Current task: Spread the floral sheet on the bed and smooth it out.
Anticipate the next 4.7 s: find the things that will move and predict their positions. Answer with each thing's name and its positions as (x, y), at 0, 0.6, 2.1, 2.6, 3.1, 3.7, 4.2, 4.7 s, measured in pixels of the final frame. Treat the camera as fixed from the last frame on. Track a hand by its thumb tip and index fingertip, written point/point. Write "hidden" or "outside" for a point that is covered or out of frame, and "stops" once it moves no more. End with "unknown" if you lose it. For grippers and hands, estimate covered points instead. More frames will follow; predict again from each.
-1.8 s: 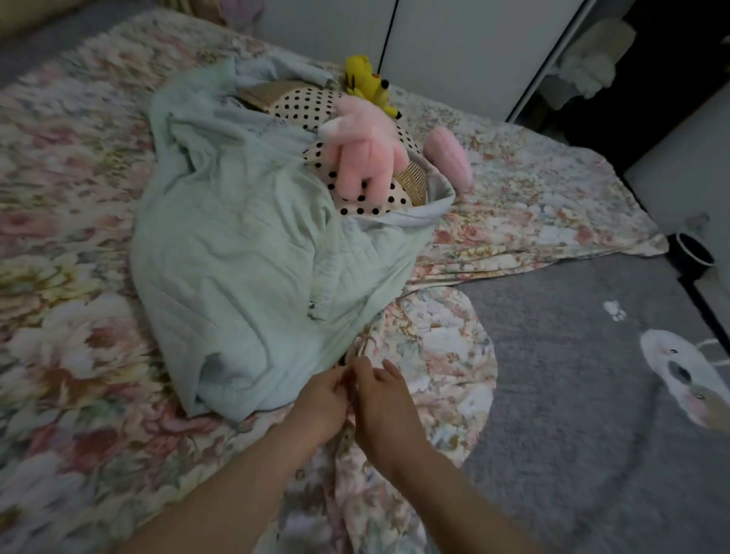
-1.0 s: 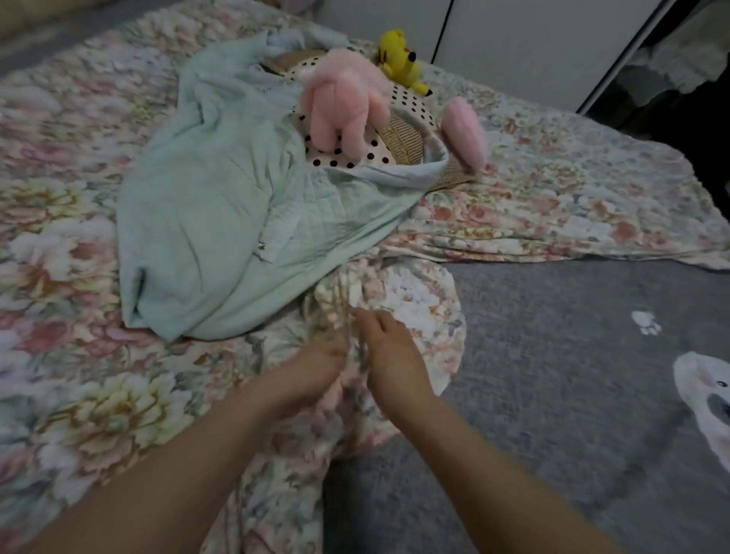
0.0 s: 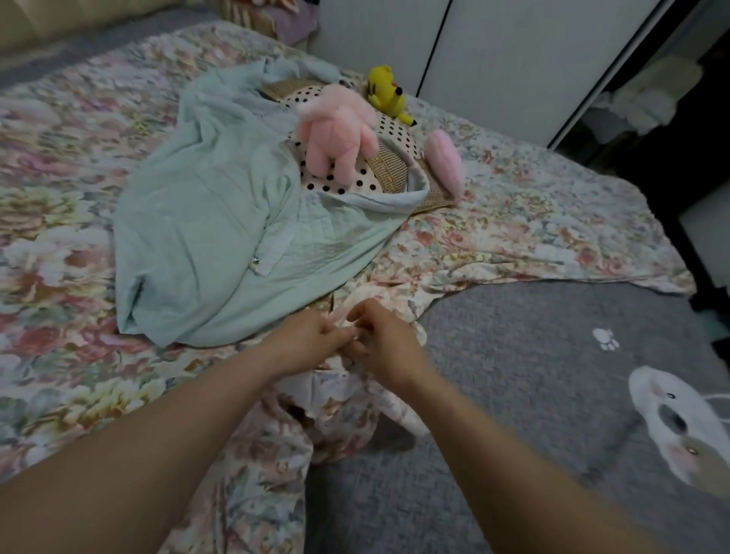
floral bed sheet: (354, 291) (421, 312) outside outside outside outside outside outside
left hand: (354, 329)/(330, 355) (354, 339)/(341, 300) outside/(668, 535) outside outside outside outside outside
right hand: (343, 344)/(351, 322) (453, 347)/(459, 352) (684, 540)/(637, 528) outside outside outside outside outside

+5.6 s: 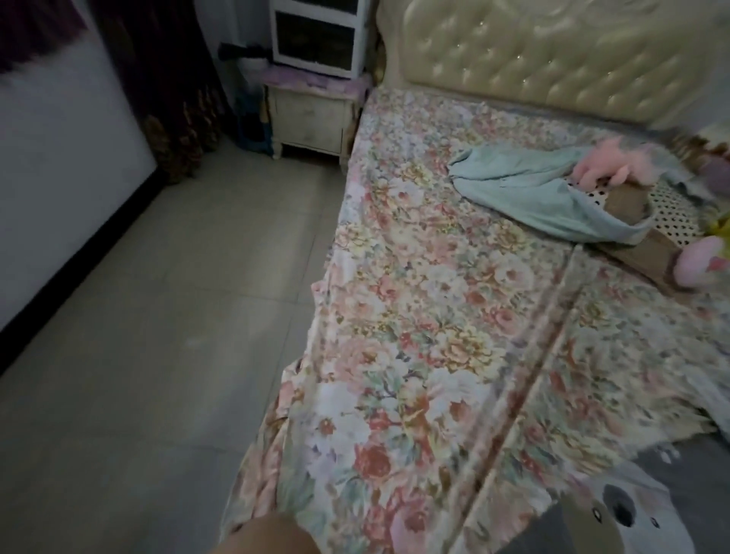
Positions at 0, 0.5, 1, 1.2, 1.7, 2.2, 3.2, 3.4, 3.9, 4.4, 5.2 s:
floral bed sheet: (479, 308) (301, 306) (272, 311) (267, 294) (325, 339) (348, 394) (470, 373) (489, 380) (500, 365) (451, 331) (488, 417)
left hand: outside/(314, 540) outside (134, 513)/(154, 509) (131, 487)/(150, 482) outside outside (441, 536)/(436, 468) (479, 536)/(479, 483) (411, 397)/(420, 384) (432, 458)/(434, 430) outside
right hand: (165, 531)/(171, 508) outside/(124, 543) (204, 528)/(226, 507) (183, 498)/(205, 487) outside outside (447, 540)/(434, 469) (485, 535)/(482, 479) (473, 461)/(461, 401) (448, 434)/(444, 417) outside

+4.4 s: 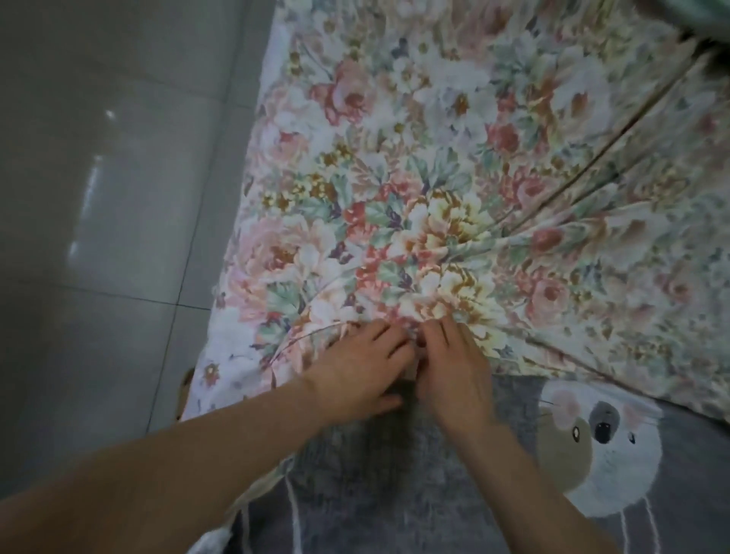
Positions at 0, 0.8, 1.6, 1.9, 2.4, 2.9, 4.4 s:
floral bed sheet: (468, 194) (497, 353) (530, 473) (633, 503) (729, 398) (722, 351) (660, 304)
left hand: (394, 391)/(403, 351) outside outside outside (615, 532)/(650, 514) (621, 429)/(653, 395) (628, 386)/(622, 362)
right hand: (424, 359)/(423, 336) outside outside outside (666, 544)/(678, 507) (675, 485)/(666, 465) (640, 359)/(643, 363)

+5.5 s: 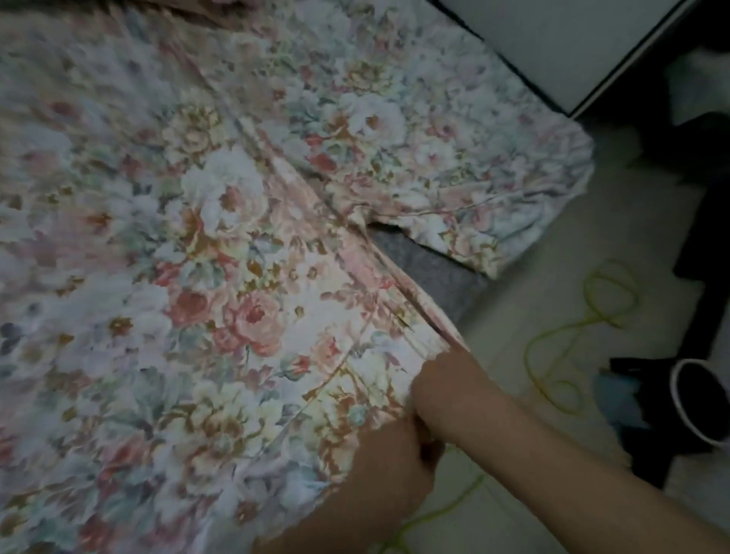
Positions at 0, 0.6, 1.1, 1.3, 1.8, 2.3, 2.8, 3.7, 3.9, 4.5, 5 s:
floral bed sheet: (240, 240) (244, 243) (201, 268) (200, 285) (242, 285) (221, 284) (175, 305) (143, 284) (133, 284) (130, 292) (132, 324)
left hand: (434, 422)/(425, 425) (349, 461)/(358, 415) (213, 478)/(196, 415) (225, 475)/(172, 389) (238, 477)/(178, 391) (210, 445)/(169, 383) (209, 444)/(183, 387) (190, 489)/(181, 461) (204, 491)/(181, 474) (160, 496)/(160, 500) outside
right hand: (417, 395)/(416, 391) (378, 433)/(362, 411) (287, 431)/(254, 401) (278, 405)/(228, 357) (280, 400)/(240, 359) (292, 431)/(256, 382) (274, 399)/(233, 363) (263, 398)/(266, 400) (280, 419)/(271, 409) (228, 413)/(235, 407) outside/(305, 516)

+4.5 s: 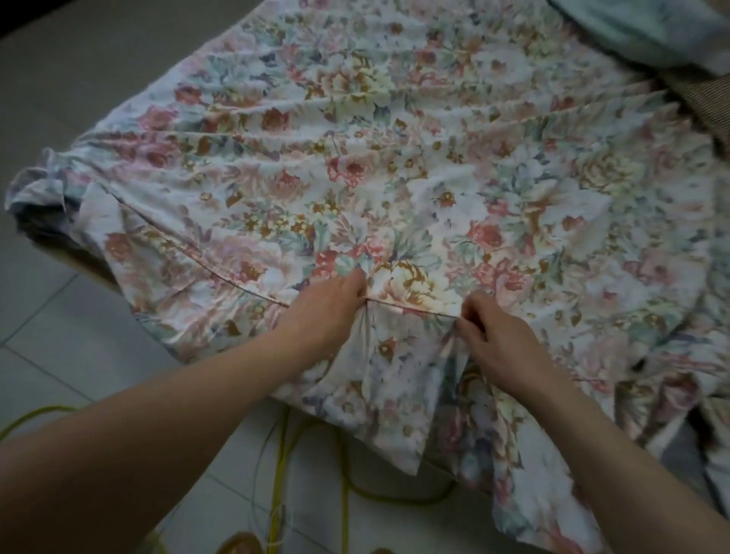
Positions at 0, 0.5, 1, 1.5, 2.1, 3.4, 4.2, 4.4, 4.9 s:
floral bed sheet: (433, 217) (396, 221) (315, 195) (253, 185) (323, 187) (96, 104) (431, 171) stops
left hand: (361, 297)/(361, 298) (312, 409)/(291, 410) (92, 251)/(91, 210) (21, 286)/(11, 291) outside outside outside outside (332, 264)/(343, 200)
right hand: (455, 318)/(463, 323) (337, 439)/(367, 442) (152, 314)/(156, 299) (28, 310)/(28, 316) (150, 307)/(115, 277) outside outside outside (388, 283)/(365, 203)

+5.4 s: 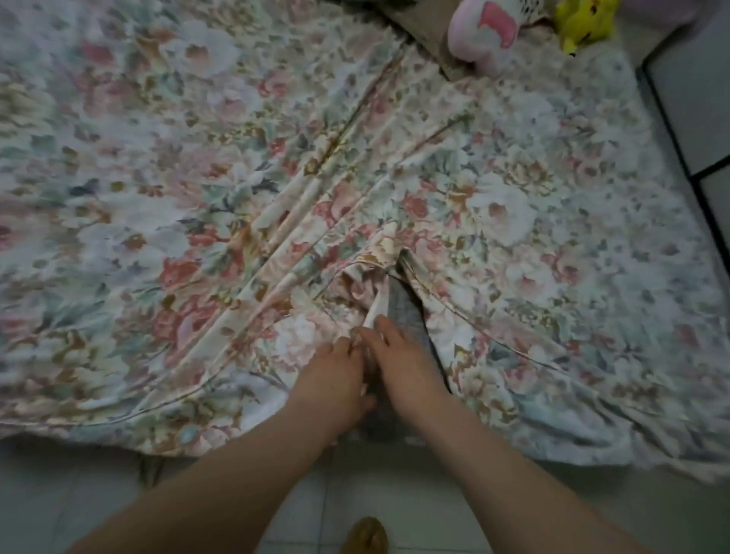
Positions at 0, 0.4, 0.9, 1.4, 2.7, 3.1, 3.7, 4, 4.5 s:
floral bed sheet: (342, 228) (375, 246) (392, 253) (484, 248) hidden (601, 262) (665, 294) (699, 294) (714, 299)
left hand: (374, 391)/(360, 339) (373, 399)/(364, 401) (379, 455)/(373, 443) (496, 396)/(506, 375) unknown
right hand: (377, 360)/(359, 321) (386, 403)/(381, 392) (393, 461)/(384, 453) (543, 390)/(528, 375) unknown

